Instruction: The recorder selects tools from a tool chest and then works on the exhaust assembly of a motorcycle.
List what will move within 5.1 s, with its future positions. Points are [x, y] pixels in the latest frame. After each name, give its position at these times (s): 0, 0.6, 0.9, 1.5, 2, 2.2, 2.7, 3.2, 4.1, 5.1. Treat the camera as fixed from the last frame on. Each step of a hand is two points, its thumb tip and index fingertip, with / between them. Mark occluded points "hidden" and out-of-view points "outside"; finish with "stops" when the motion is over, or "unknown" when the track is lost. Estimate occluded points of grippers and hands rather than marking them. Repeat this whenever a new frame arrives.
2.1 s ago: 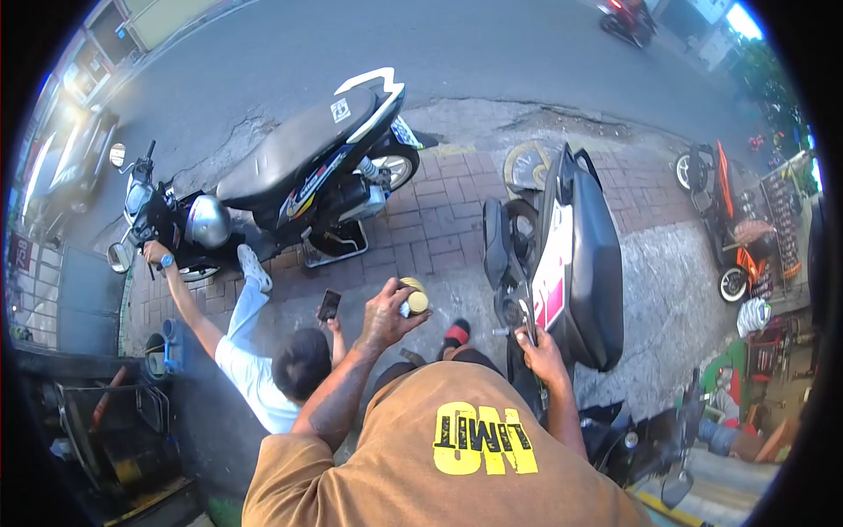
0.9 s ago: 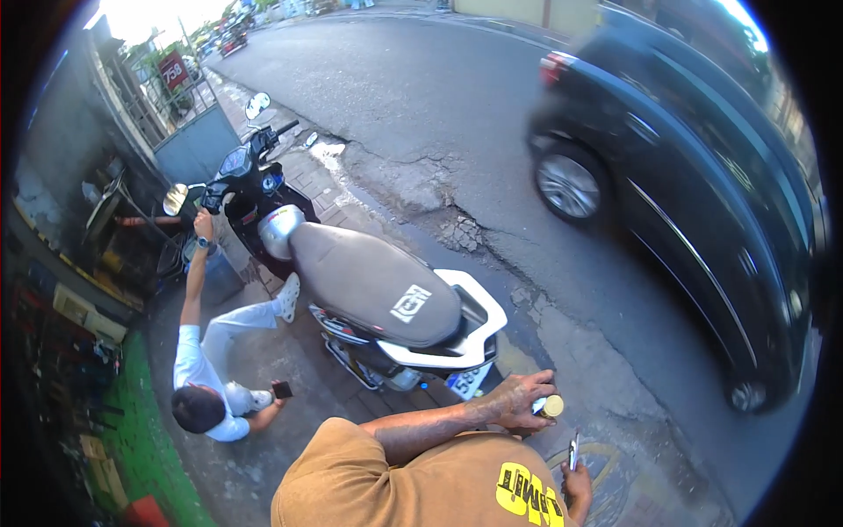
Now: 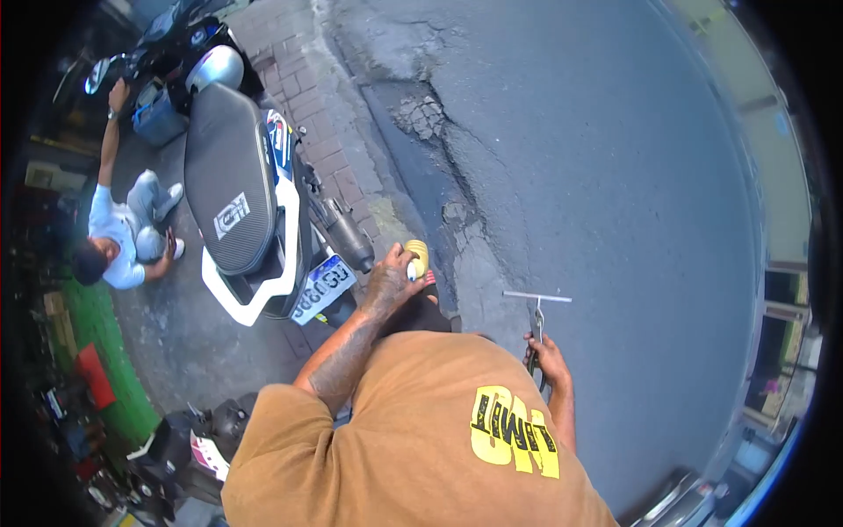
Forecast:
gold oil bottle: [416, 258] [400, 220] [415, 243] [360, 399] [287, 368] [273, 337] [272, 290] [260, 302] hidden hidden
steel pliers with dark green handles: [536, 333] [511, 160] [490, 138] [466, 212] [503, 277] [500, 285] hidden hidden hidden hidden
T-handle socket wrench with brownish shaft: [539, 316] [500, 152] [485, 136] [494, 219] [490, 275] [486, 282] hidden hidden hidden hidden
small white paper towel: [411, 271] [399, 240] [416, 280] [368, 401] [299, 378] [286, 346] [289, 295] [281, 374] [197, 432] [88, 376]
left hand: [424, 283]/[414, 259] [415, 243]/[394, 233] [428, 272]/[407, 273] [374, 394]/[352, 399] [306, 379]/[287, 375] [289, 352]/[279, 342] [286, 298]/[285, 294] [275, 370]/[275, 367] [184, 415]/[193, 420] [85, 369]/[88, 371]
right hand: [529, 344]/[523, 342] [510, 172]/[510, 174] [485, 143]/[480, 151] [474, 223]/[472, 227] [496, 285]/[503, 286] [499, 298]/[506, 296] [500, 399]/[507, 403] [355, 361]/[362, 363] [203, 294]/[205, 289] [83, 282]/[86, 277]

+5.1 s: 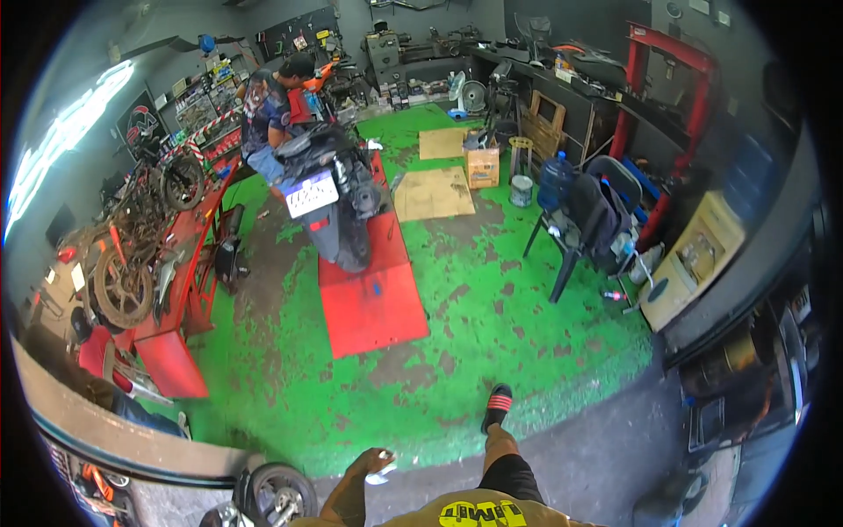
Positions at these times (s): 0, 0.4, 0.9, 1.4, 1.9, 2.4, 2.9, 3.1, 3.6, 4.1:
steel pliers with dark green handles: hidden [570, 341] [486, 126] [451, 87] [415, 73] [410, 105] [416, 129] [421, 134] [401, 117] [336, 87]
T-handle socket wrench with brownish shaft: hidden [565, 338] [482, 132] [451, 87] [409, 74] [442, 102] hidden hidden hidden hidden
small white paper towel: [381, 470] [401, 385] [451, 154] [439, 98] [409, 81] [409, 113] [415, 136] [417, 142] [383, 115] [348, 89]
left hand: [394, 460]/[390, 458] [414, 367]/[411, 368] [459, 147]/[457, 150] [442, 98]/[439, 97] [411, 82]/[408, 80] [415, 108]/[412, 115] [421, 134]/[415, 138] [425, 140]/[418, 142] [405, 122]/[402, 127] [344, 88]/[340, 91]
right hand: [541, 490]/[545, 483] [563, 350]/[562, 349] [483, 128]/[481, 128] [448, 88]/[448, 89] [411, 73]/[411, 76] [439, 101]/[442, 105] [466, 116]/[468, 117] [467, 117]/[471, 119] [429, 112]/[432, 114] [392, 97]/[395, 99]

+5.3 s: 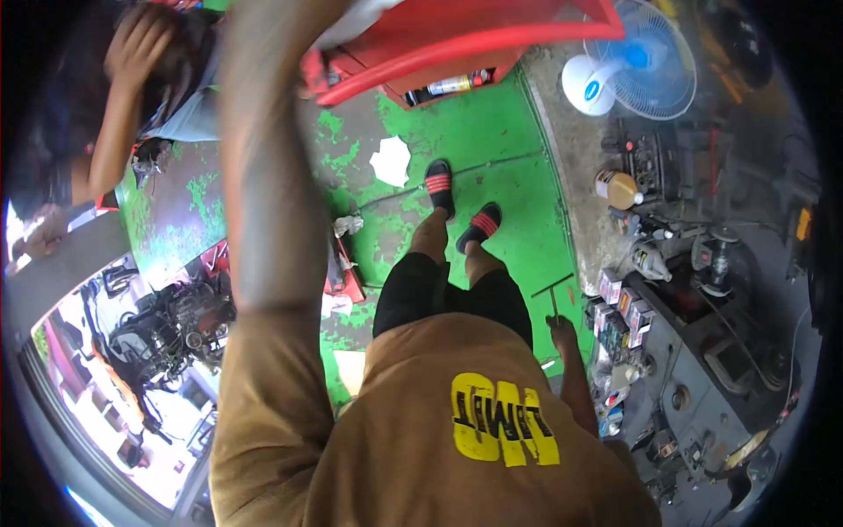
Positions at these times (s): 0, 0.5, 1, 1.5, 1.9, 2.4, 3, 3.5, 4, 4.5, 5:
T-handle socket wrench with brownish shaft: [555, 310] [538, 214] [507, 217] [491, 214] [546, 220] [545, 173] hidden outside hidden hidden [132, 64]
crumpled white rag bundle: [390, 161] [390, 161] [423, 197] [370, 257] [334, 247] [210, 109] hidden outside hidden hidden outside
left hand: outside [401, 195]/[389, 181] [393, 203]/[389, 198] [356, 260]/[355, 258] [317, 266]/[317, 254] [203, 59]/[219, 6] unknown
right hand: [547, 320]/[550, 325] [530, 210]/[526, 218] [505, 210]/[499, 212] [483, 211]/[482, 216] [536, 215]/[533, 220] [539, 167]/[529, 163] unknown

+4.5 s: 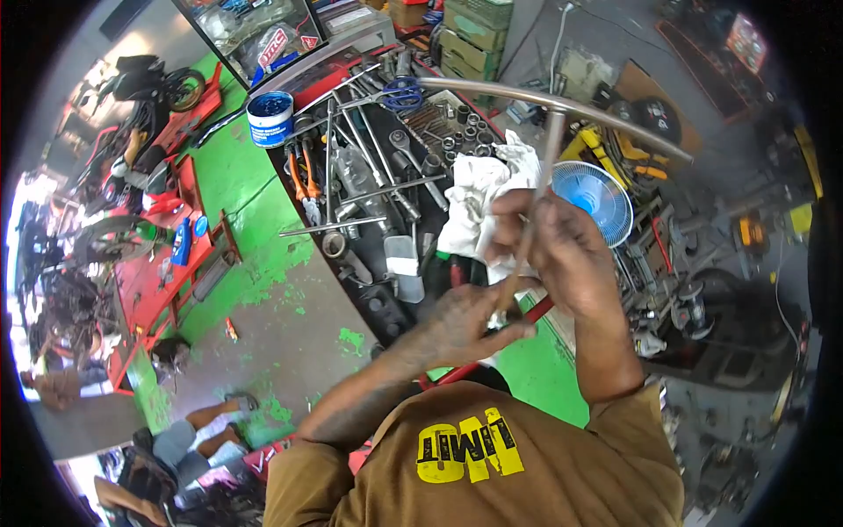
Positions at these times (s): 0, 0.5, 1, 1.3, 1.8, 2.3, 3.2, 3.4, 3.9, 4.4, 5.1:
T-handle socket wrench with brownish shaft: [537, 204] [205, 333] [181, 263] [196, 217] [192, 235] [198, 227] [212, 182] [210, 195] [192, 240] [285, 167] [336, 158]
small white paper towel: hidden [271, 398] [231, 333] [230, 289] hidden hidden hidden hidden hidden [256, 233] [287, 216]
crumpled white rag bundle: [490, 191] [520, 185] [496, 90] [331, 59] [341, 91] [388, 64] stops
long white cloth piece: [516, 258] [516, 258] [516, 258] [516, 258] [516, 258] [511, 229] [501, 186] [467, 106] [397, 48] [391, 54] [391, 54]
chrome ratchet wrench: [412, 161] [412, 161] [412, 161] [412, 161] [412, 161] [412, 161] [412, 161] [412, 161] [412, 161] [411, 145] [437, 125]
left hand: [512, 326]/[512, 291] [255, 366]/[257, 358] [225, 291]/[228, 283] [236, 250]/[241, 242] [221, 269]/[224, 261] [225, 262]/[229, 256] [238, 219]/[245, 214] [236, 230]/[242, 224] [228, 272]/[231, 265] [274, 228]/[279, 221] [318, 186]/[317, 180]
right hand: [549, 215]/[512, 213] [515, 217]/[535, 186] [514, 87]/[527, 68] [365, 46]/[374, 22] [352, 90]/[342, 67] [401, 67]/[390, 46] [522, 204]/[528, 186] [486, 77]/[499, 72] [371, 69]/[392, 48] [413, 150]/[420, 145] [410, 127]/[426, 123]

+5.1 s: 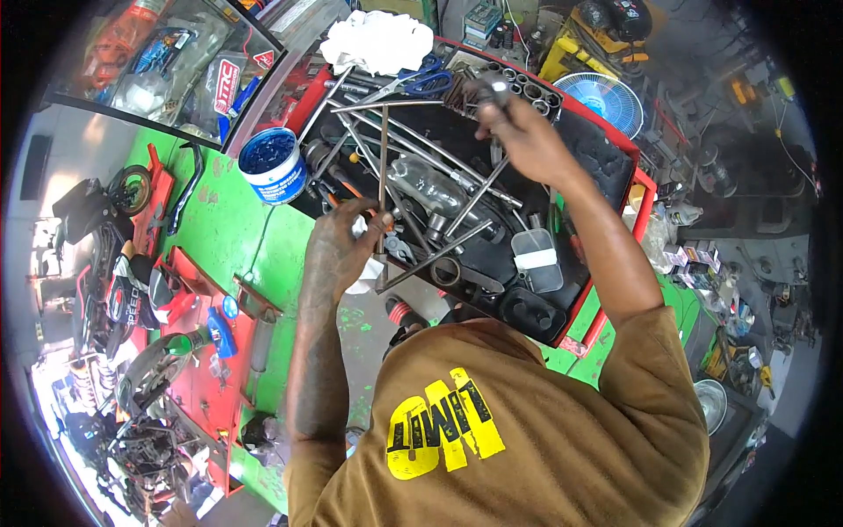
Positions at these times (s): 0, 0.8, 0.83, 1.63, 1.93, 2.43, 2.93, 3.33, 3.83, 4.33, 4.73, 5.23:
small white paper towel: [365, 270] [424, 292] [428, 293] [366, 346] [396, 353] [369, 290] [371, 296] [332, 241] [338, 337] [333, 381] [335, 361] [339, 357]
chrome ratchet wrench: [493, 99] [593, 341] [587, 351] [408, 363] [412, 359] [500, 371] [475, 370] [469, 369] [423, 357] [386, 337] [384, 327] [381, 318]
red tool chest drawer: hidden [427, 255] [430, 256] [365, 307] [365, 307] [365, 307] [365, 307] [365, 307] [365, 307] [361, 290] [397, 282] [397, 282]
chrome socket adapter and extension: hidden hidden hidden [322, 255] [322, 255] [322, 255] [322, 255] [322, 271] [323, 297] [312, 323] [316, 306] [316, 304]
left hand: [383, 220]/[373, 213] [397, 249]/[407, 252] [407, 247]/[414, 250] [379, 351]/[369, 319] [399, 347]/[403, 327] [373, 292]/[369, 280] [369, 258]/[362, 252] [351, 215]/[353, 217] [310, 292]/[324, 290] [284, 321]/[310, 307] [289, 302]/[310, 297] [291, 301]/[309, 295]
right hand: [477, 113]/[475, 100] [567, 333]/[563, 327] [542, 352]/[554, 342] [412, 328]/[405, 319] [418, 334]/[409, 322] [474, 361]/[476, 362] [447, 365]/[460, 367] [445, 377]/[454, 368] [420, 347]/[408, 356] [404, 350]/[366, 336] [379, 343]/[366, 314] [380, 334]/[372, 321]

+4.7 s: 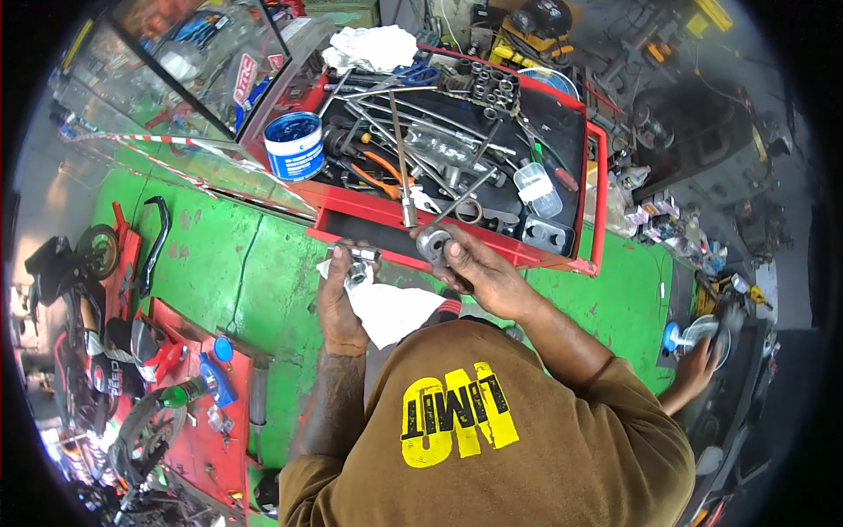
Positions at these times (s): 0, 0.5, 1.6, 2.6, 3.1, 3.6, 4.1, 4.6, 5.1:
small white paper towel: [389, 310] [388, 311] [376, 298] [390, 178] [505, 199] [545, 248] [585, 221] [564, 217] [550, 200]
chrome ratchet wrench: [439, 250] [433, 248] [515, 141] [466, 107] [612, 160] [634, 235] [610, 227] [585, 208] [563, 194]
chrome socket adapter and extension: [358, 260] [354, 264] [335, 281] [393, 166] [469, 179] [539, 195] [595, 212] [563, 194] [555, 196]
small clear plastic container: [536, 190] [536, 190] [536, 190] [536, 190] [539, 187] [560, 174] stops
left hand: [336, 250]/[353, 248] [334, 254]/[349, 251] [322, 258]/[332, 258] [410, 168]/[402, 144] [509, 208]/[504, 188] [540, 258]/[557, 236] [593, 232]/[611, 199] [559, 196]/[570, 180] [561, 197]/[569, 175]
right hand: [451, 241]/[421, 239] [444, 244]/[424, 251] [514, 156]/[514, 133] [466, 109]/[455, 96] [595, 150]/[586, 143] [632, 216]/[625, 209] [604, 213]/[590, 204] [582, 214]/[569, 198] [566, 208]/[560, 194]

